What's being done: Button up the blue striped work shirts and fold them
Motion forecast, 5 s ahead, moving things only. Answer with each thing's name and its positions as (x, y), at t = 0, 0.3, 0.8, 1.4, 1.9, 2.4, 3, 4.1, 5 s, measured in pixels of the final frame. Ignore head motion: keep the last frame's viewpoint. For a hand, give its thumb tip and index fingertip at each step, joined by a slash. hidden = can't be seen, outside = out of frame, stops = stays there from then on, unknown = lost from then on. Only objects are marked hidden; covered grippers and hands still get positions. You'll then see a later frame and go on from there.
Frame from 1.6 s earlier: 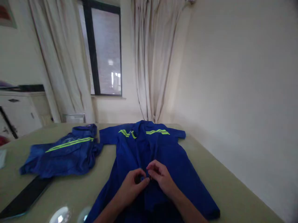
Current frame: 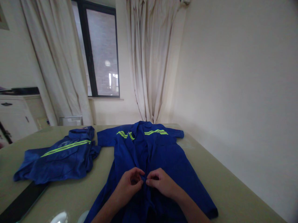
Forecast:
left hand: (144, 181)/(145, 176) (142, 178)/(144, 178) (144, 178)/(146, 181) (144, 177)/(147, 178) (144, 176)/(146, 177) (143, 177)/(148, 177) (143, 171)/(144, 170) (142, 168)/(144, 168) (144, 168)/(145, 172)
right hand: (147, 183)/(148, 186) (147, 172)/(152, 177) (148, 179)/(152, 177) (151, 175)/(153, 173) (152, 182)/(154, 175) (161, 181)/(152, 166) (158, 178)/(153, 169) (146, 170)/(144, 169) (144, 171)/(144, 173)

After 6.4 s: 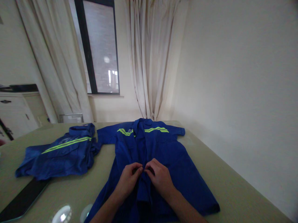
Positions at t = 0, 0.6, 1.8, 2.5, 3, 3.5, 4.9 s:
blue striped work shirt: (148, 163) (148, 163) (149, 163) (149, 168) (147, 170) (148, 176) (146, 170)
left hand: (143, 167)/(145, 169) (145, 168)/(144, 172) (152, 194)/(149, 186) unknown
right hand: (146, 169)/(146, 170) (146, 168)/(145, 169) (152, 164)/(151, 156) (179, 221)/(173, 189) (215, 202)/(207, 195) (209, 190)/(204, 187) (149, 163)/(149, 167)

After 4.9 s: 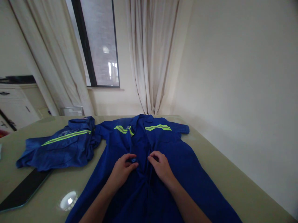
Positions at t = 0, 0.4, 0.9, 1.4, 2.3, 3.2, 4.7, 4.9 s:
blue striped work shirt: (146, 164) (146, 163) (146, 162) (146, 163) (145, 163) (145, 161) (143, 172) (145, 172)
left hand: (138, 163)/(137, 157) (137, 159)/(137, 157) (140, 161)/(145, 158) (140, 161)/(144, 158) (140, 157)/(143, 158) (143, 157)/(146, 157) (130, 166)/(131, 163) (139, 163)/(140, 158)
right hand: (149, 157)/(149, 160) (152, 154)/(153, 158) (147, 156)/(148, 159) (149, 155)/(146, 153) (146, 160)/(141, 158) (146, 159)/(144, 158) (143, 200)/(137, 179) (144, 203)/(138, 182)

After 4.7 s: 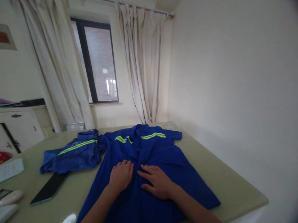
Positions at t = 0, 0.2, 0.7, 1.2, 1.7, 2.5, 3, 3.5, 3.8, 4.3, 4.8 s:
blue striped work shirt: (142, 168) (143, 168) (143, 170) (144, 166) (146, 164) (144, 167) stops
left hand: (131, 165)/(132, 164) (138, 162)/(139, 159) (144, 181)/(145, 169) (134, 148)/(135, 148) (138, 142)/(139, 141) (145, 154)/(144, 157) (144, 153)/(144, 156) (143, 151)/(143, 156) (142, 152)/(144, 155) (143, 158)/(145, 158) (143, 155)/(144, 156)
right hand: (142, 187)/(137, 173) (143, 189)/(138, 175) (143, 156)/(144, 153) (147, 158)/(146, 155) (150, 150)/(149, 148) (149, 152)/(147, 152) (149, 153)/(146, 154) (141, 154)/(144, 156) (146, 156)/(145, 157) stops

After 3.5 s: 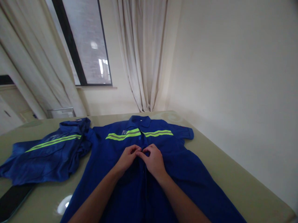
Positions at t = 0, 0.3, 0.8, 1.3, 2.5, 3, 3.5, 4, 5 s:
left hand: (142, 148)/(141, 153) (140, 148)/(142, 151) (141, 155)/(143, 154) (141, 152)/(143, 153) stops
right hand: (139, 151)/(142, 153) (144, 152)/(144, 153) (147, 149)/(145, 152) (145, 151)/(144, 152) (145, 147)/(145, 155) (143, 152)/(143, 152) stops

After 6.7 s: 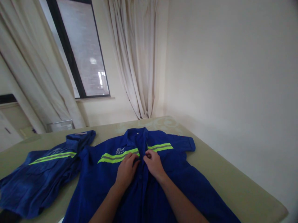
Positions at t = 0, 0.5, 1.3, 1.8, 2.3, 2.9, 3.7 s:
blue striped work shirt: (141, 181) (140, 183) (140, 182) (140, 181) (139, 181) (142, 188) (142, 185)
left hand: (138, 160)/(139, 160) (136, 160)/(139, 160) (136, 158)/(140, 159) (137, 158)/(139, 160) (137, 161)/(141, 160) (138, 175)/(142, 164) (133, 160)/(136, 151)

